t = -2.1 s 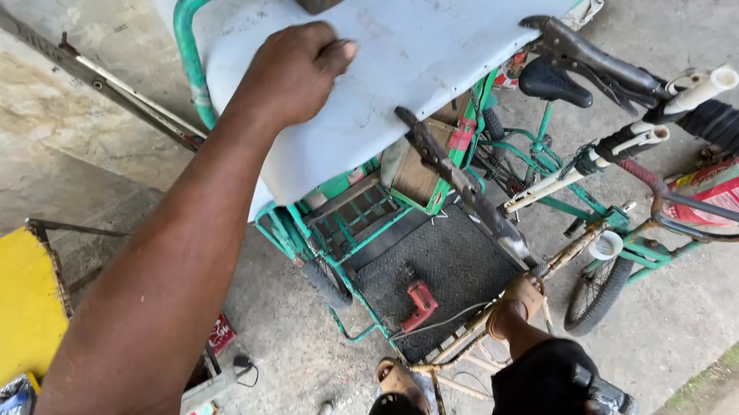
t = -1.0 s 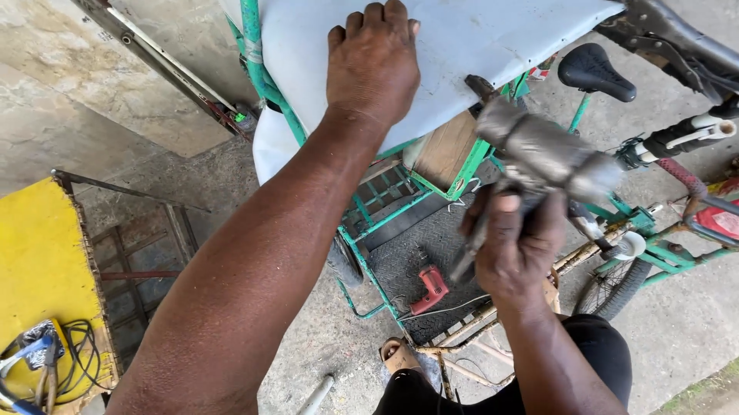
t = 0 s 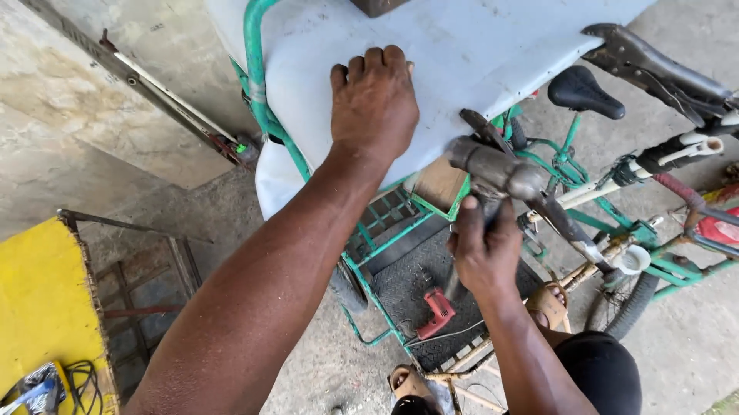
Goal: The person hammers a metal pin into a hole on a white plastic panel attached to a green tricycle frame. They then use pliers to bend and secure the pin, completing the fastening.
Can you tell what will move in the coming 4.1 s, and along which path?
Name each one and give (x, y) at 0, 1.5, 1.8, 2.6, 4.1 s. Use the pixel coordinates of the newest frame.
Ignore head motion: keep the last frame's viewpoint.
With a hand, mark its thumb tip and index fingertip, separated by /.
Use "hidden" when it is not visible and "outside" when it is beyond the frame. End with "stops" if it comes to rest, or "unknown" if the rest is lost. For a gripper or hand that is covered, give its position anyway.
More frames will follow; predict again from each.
ball-peen hammer: (487, 196) (505, 354) (501, 355) (473, 190) (632, 254)
metal nail: hidden hidden (445, 112) (427, 83) hidden
left hand: (414, 64)/(397, 50) (450, 105)/(434, 124) (449, 95)/(436, 117) (432, 57)/(416, 76) (446, 56)/(434, 57)
right hand: (475, 198)/(477, 204) (494, 352)/(495, 364) (489, 352)/(490, 363) (457, 218)/(461, 235) (583, 260)/(596, 260)

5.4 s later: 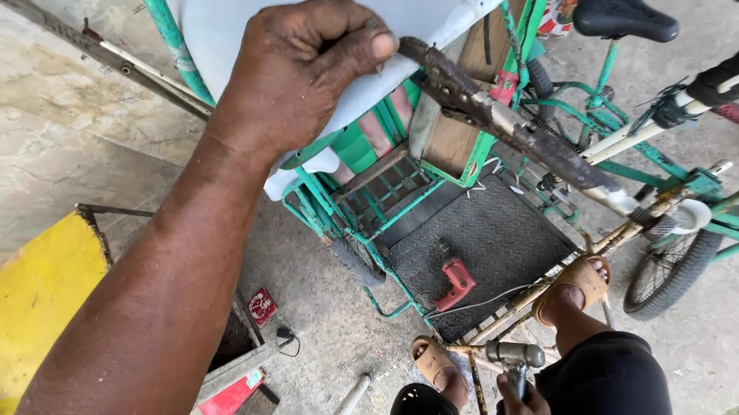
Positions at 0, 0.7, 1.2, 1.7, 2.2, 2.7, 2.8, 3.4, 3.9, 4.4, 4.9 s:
ball-peen hammer: (515, 371) (497, 354) (500, 356) (498, 353) (498, 346) (497, 331) (494, 323) (520, 216) (515, 173) (496, 145) (531, 190)
metal nail: (380, 67) (387, 41) (387, 40) (394, 49) (395, 51) (402, 56) (402, 57) (426, 88) (426, 83) (427, 79) (417, 89)
left hand: (396, 37)/(387, 64) (407, 54)/(404, 65) (407, 55)/(403, 65) (415, 60)/(411, 76) (414, 62)/(403, 61) (416, 69)/(407, 56) (415, 69)/(406, 56) (414, 91)/(413, 82) (423, 81)/(422, 70) (408, 87)/(427, 61) (415, 89)/(416, 74)
right hand: (502, 369)/(501, 378) (484, 357)/(491, 377) (483, 357)/(488, 378) (482, 355)/(487, 374) (481, 349)/(488, 372) (481, 338)/(484, 350) (478, 333)/(481, 342) (485, 248)/(495, 223) (478, 211)/(491, 198) (462, 177)/(483, 204) (452, 187)/(473, 234)

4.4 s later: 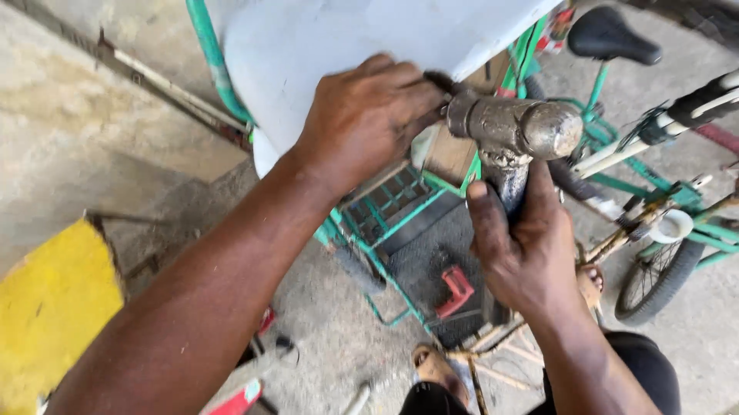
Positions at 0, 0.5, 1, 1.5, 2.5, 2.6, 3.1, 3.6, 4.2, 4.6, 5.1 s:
ball-peen hammer: (506, 167) (537, 204) (528, 205) (567, 226) (492, 181) (493, 228) (515, 366) (476, 326) (461, 170) (472, 246) (499, 218)
metal nail: (445, 111) (435, 118) (427, 97) (436, 111) (435, 117) (428, 111) hidden hidden hidden hidden hidden
left hand: (427, 116)/(445, 97) (434, 118)/(435, 107) (431, 109)/(423, 94) (436, 116)/(433, 101) (431, 118)/(431, 101) (446, 119)/(434, 96) (441, 128)/(439, 118) (400, 40)/(411, 40) (323, 65)/(321, 70) (315, 61)/(312, 34) (345, 55)/(325, 32)
right hand: (478, 193)/(495, 216) (471, 202)/(489, 241) (496, 230)/(500, 235) (523, 239)/(534, 220) (461, 203)/(469, 193) (467, 253)/(473, 252) (495, 367)/(502, 383) (460, 334)/(464, 344) (443, 178)/(449, 190) (454, 254)/(454, 246) (427, 220)/(449, 232)

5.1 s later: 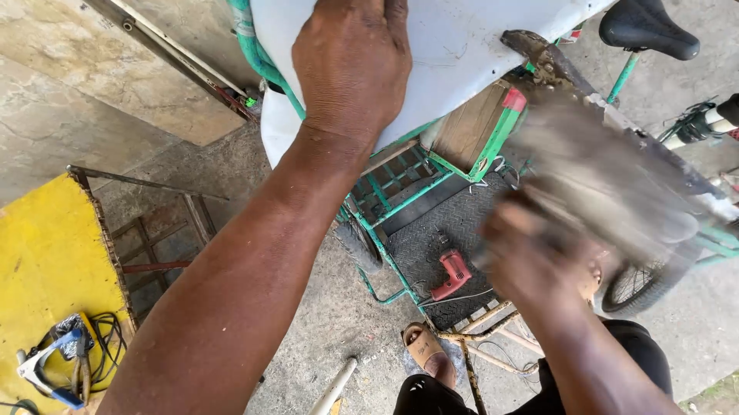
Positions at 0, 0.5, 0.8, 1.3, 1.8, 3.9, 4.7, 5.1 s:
ball-peen hammer: (577, 202) (499, 179) (495, 194) (513, 352) (509, 342) (523, 338) stops
metal nail: hidden hidden hidden (438, 83) (381, 85) hidden hidden (435, 58)
white LED strip with wire: hidden hidden hidden hidden (469, 309) outside outside outside
left hand: outside outside outside (440, 54)/(430, 61) (351, 61)/(370, 76) outside outside (449, 49)/(447, 42)
right hand: (490, 198)/(508, 214) (471, 185)/(474, 200) (471, 207)/(490, 226) (502, 365)/(495, 361) (501, 351)/(498, 349) (514, 351)/(504, 347) (515, 344)/(515, 349) (508, 341)/(517, 358)

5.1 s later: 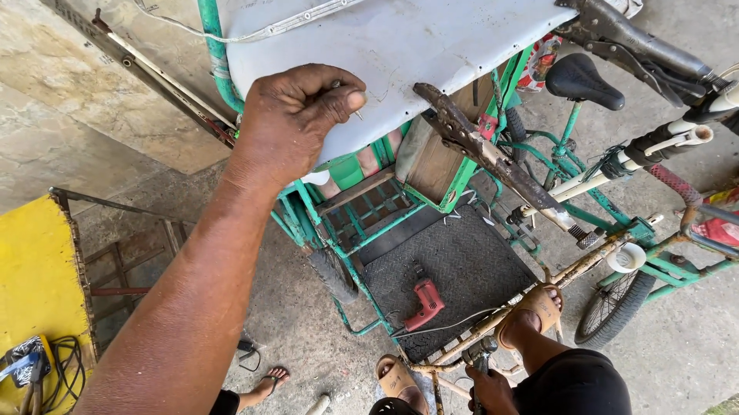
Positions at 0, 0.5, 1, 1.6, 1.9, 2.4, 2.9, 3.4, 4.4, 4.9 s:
ball-peen hammer: (480, 360) (477, 364) (469, 363) (471, 362) (471, 362) (467, 354) (460, 349) (457, 346) (448, 211) (494, 211)
metal nail: (350, 104) (349, 115) (352, 118) (353, 119) (357, 125) (359, 128) (365, 129) (364, 129) (383, 136) (392, 140)
left hand: (358, 97)/(360, 92) (364, 125)/(364, 119) (371, 125)/(365, 122) (369, 126)/(366, 122) (374, 129)/(365, 130) (375, 132)/(375, 128) (379, 130)/(379, 130) (378, 127)/(377, 139) (386, 137)/(384, 134) (394, 139)/(383, 138)
right hand: (466, 365)/(475, 382) (462, 368)/(468, 386) (461, 371)/(466, 378) (458, 367)/(462, 381) (462, 372)/(456, 373) (457, 360)/(457, 365) (456, 374)/(447, 356) (458, 359)/(444, 350) (427, 235)/(447, 233) (452, 233)/(465, 245)

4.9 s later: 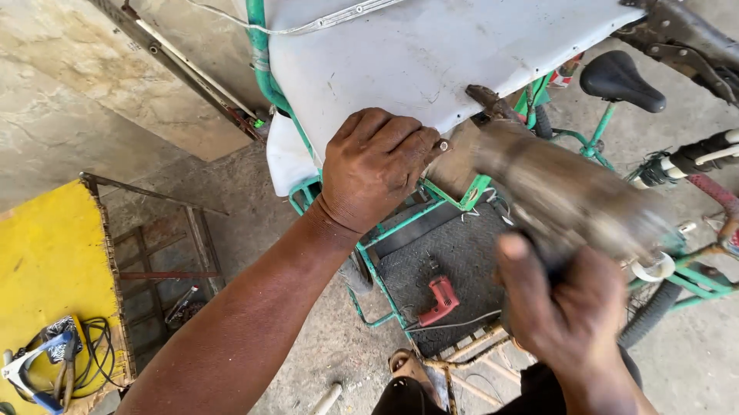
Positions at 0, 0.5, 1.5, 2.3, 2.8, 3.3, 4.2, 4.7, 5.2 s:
ball-peen hammer: (552, 225) (494, 196) (498, 363) (493, 276) (466, 205) (553, 223) (509, 6) stops
metal nail: (442, 145) hidden hidden hidden (376, 34) (369, 35) hidden hidden (341, 26)
left hand: (444, 144)/(433, 143) (441, 139)/(435, 136) (437, 146)/(431, 138) (386, 45)/(380, 25) (385, 46)/(376, 46) (380, 49)/(370, 61) unknown
right hand: (506, 245)/(517, 258) (482, 226)/(498, 245) (479, 367)/(488, 384) (471, 292)/(477, 283) (439, 207)/(446, 194) (530, 243)/(539, 246) unknown

